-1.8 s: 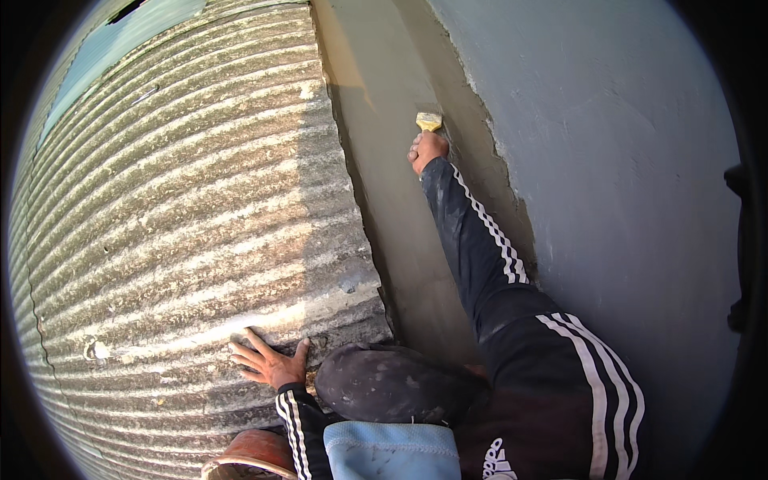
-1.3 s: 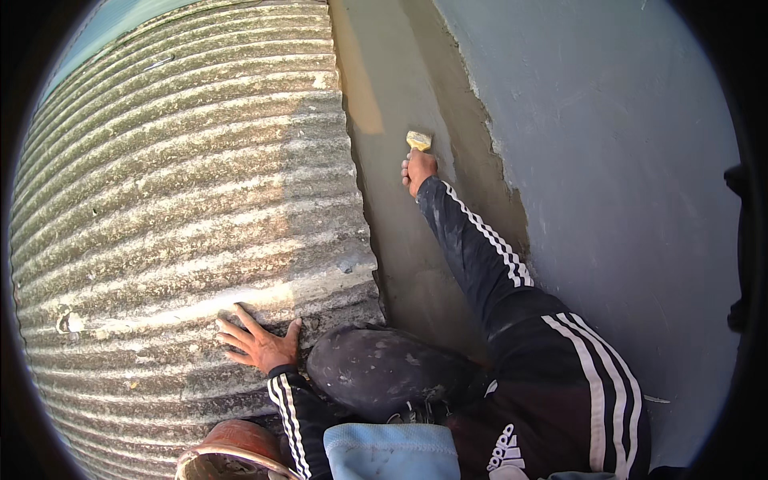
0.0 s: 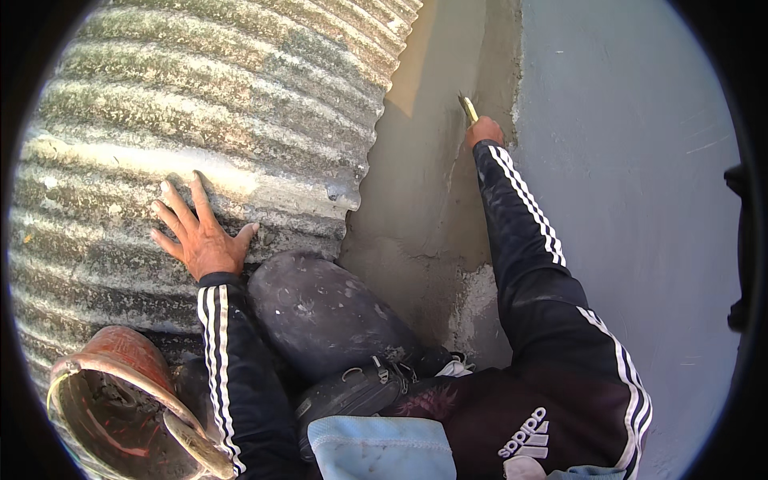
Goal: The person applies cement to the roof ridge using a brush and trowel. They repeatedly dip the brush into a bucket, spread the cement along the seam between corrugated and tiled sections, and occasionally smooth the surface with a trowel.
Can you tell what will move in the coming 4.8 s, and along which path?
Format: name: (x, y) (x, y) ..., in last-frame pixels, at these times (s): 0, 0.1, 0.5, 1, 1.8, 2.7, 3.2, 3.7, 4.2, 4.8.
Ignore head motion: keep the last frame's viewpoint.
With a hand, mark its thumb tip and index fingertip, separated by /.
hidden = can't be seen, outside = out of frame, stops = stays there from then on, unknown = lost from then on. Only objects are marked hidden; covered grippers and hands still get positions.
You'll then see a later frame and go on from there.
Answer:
paintbrush with yellow and orange handle: (469, 110) (470, 109) (472, 119) (474, 130) (436, 221) (462, 181) (475, 159) (456, 227) (494, 204) (505, 157)
right hand: (472, 126)/(476, 126) (476, 115)/(478, 116) (435, 202)/(433, 199) (478, 128)/(479, 120) (428, 207)/(439, 208) (448, 175)/(446, 171) (460, 141)/(461, 129) (443, 218)/(453, 209) (469, 194)/(466, 181) (477, 137)/(484, 127)

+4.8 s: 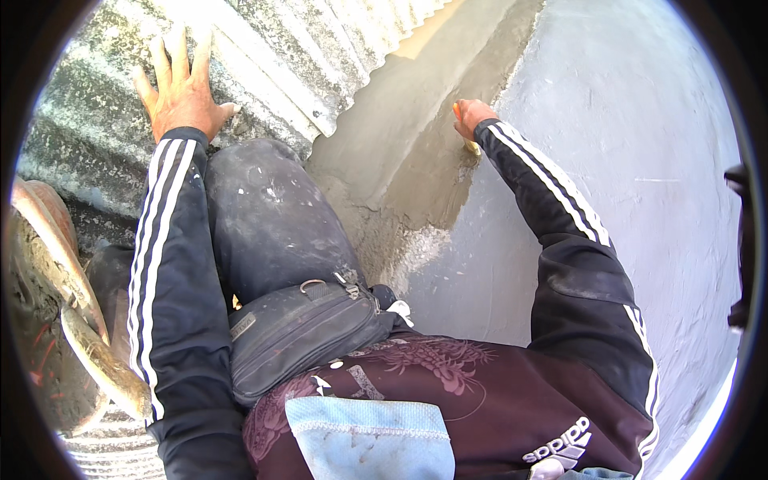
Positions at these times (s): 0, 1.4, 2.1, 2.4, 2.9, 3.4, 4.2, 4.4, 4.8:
paintbrush with yellow and orange handle: (470, 143) (417, 148) (395, 170) (425, 128) (417, 124) (414, 152) (437, 140) (421, 128) (434, 151)
right hand: (452, 118)/(461, 112) (414, 132)/(422, 133) (385, 156)/(395, 157) (421, 115)/(430, 106) (417, 130)/(422, 122) (408, 139)/(417, 135) (431, 127)/(436, 121) (423, 141)/(421, 132) (427, 138)/(434, 135)

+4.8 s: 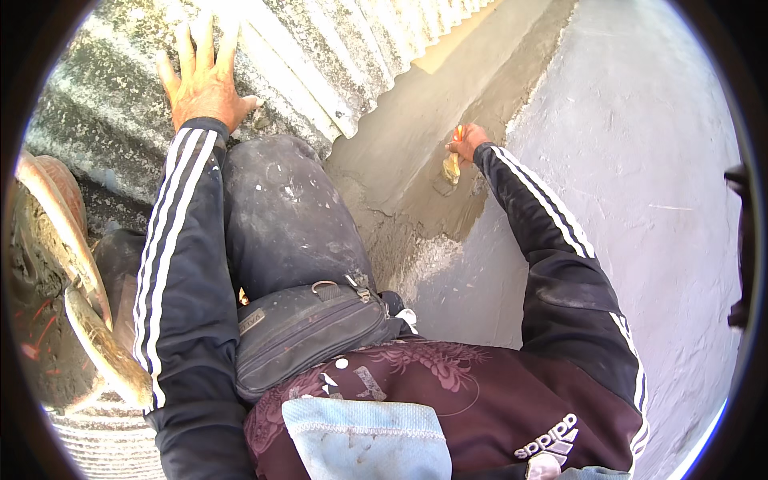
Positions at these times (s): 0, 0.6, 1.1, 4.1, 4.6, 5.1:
paintbrush with yellow and orange handle: (452, 161) (433, 189) (459, 177) hidden hidden (520, 16)
right hand: (446, 147)/(453, 144) (429, 173)/(435, 169) (450, 164)/(449, 153) unknown

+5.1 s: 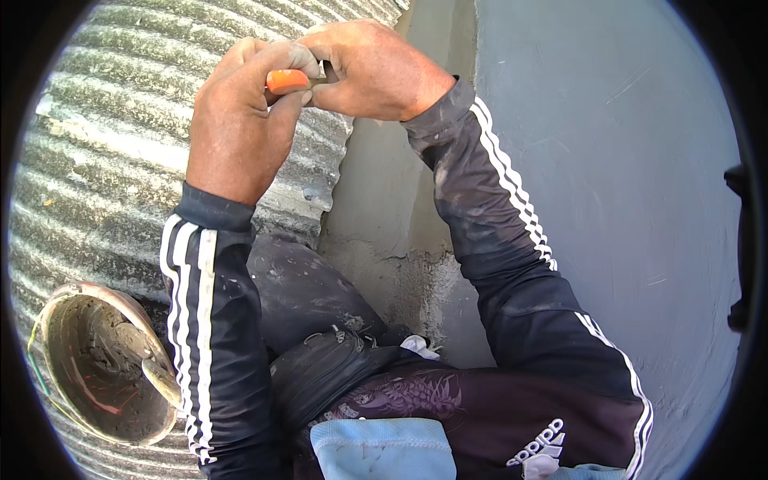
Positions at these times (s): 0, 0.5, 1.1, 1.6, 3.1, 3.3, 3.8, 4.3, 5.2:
paintbrush with yellow and orange handle: (298, 79) (447, 137) (457, 125) (463, 99) (454, 99) (461, 157) (455, 111) (458, 186) (453, 138)
left hand: (301, 85)/(307, 58) (219, 160)/(180, 143) (224, 165)/(180, 149) unknown
right hand: (310, 90)/(306, 73) (436, 126)/(447, 124) (446, 120)/(446, 113) (453, 95)/(458, 88) (449, 100)/(457, 96) (446, 141)/(455, 135) (451, 119)/(454, 110) (445, 169)/(452, 166) (445, 131)/(450, 123)

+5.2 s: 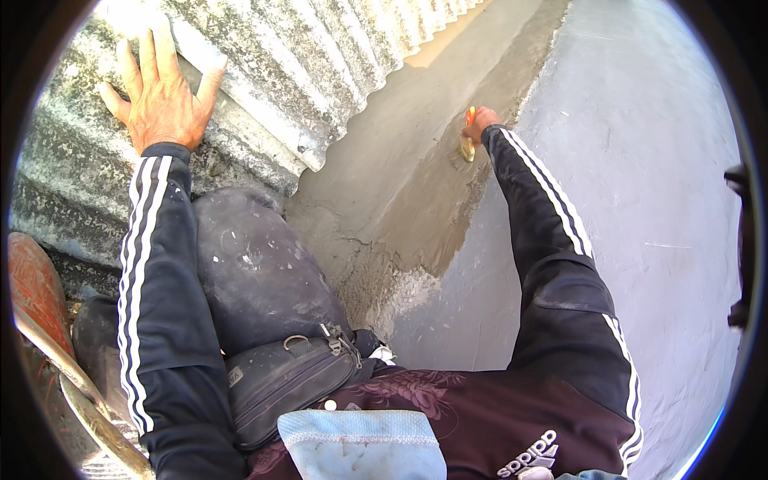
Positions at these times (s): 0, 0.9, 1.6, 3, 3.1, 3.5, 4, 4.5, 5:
paintbrush with yellow and orange handle: (467, 142) (446, 135) (442, 127) (395, 185) (385, 187) (466, 110) (398, 170) (460, 98) (433, 102)
right hand: (464, 130)/(472, 126) (442, 114)/(455, 113) (444, 113)/(448, 108) (394, 173)/(394, 166) (384, 169)/(389, 165) (472, 100)/(479, 99) (409, 165)/(408, 149) (456, 100)/(459, 96) (428, 113)/(429, 106)

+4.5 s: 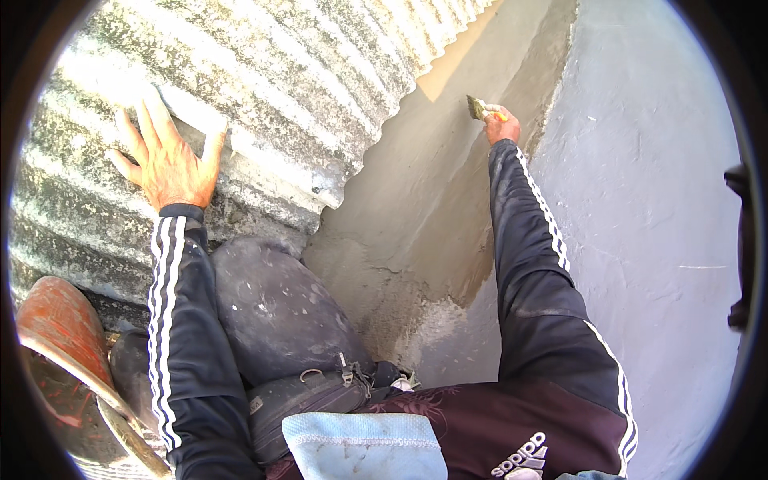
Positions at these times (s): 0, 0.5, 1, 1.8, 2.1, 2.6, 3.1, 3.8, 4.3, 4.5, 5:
paintbrush with yellow and orange handle: (482, 112) (453, 121) (438, 158) (412, 191) (379, 270) (385, 239) (412, 173) outside outside outside (259, 443)
right hand: (479, 115)/(482, 110) (449, 133)/(450, 125) (443, 165)/(441, 157) (411, 197)/(412, 194) (383, 268)/(378, 262) (389, 239)/(388, 234) (429, 176)/(430, 157) outside unknown

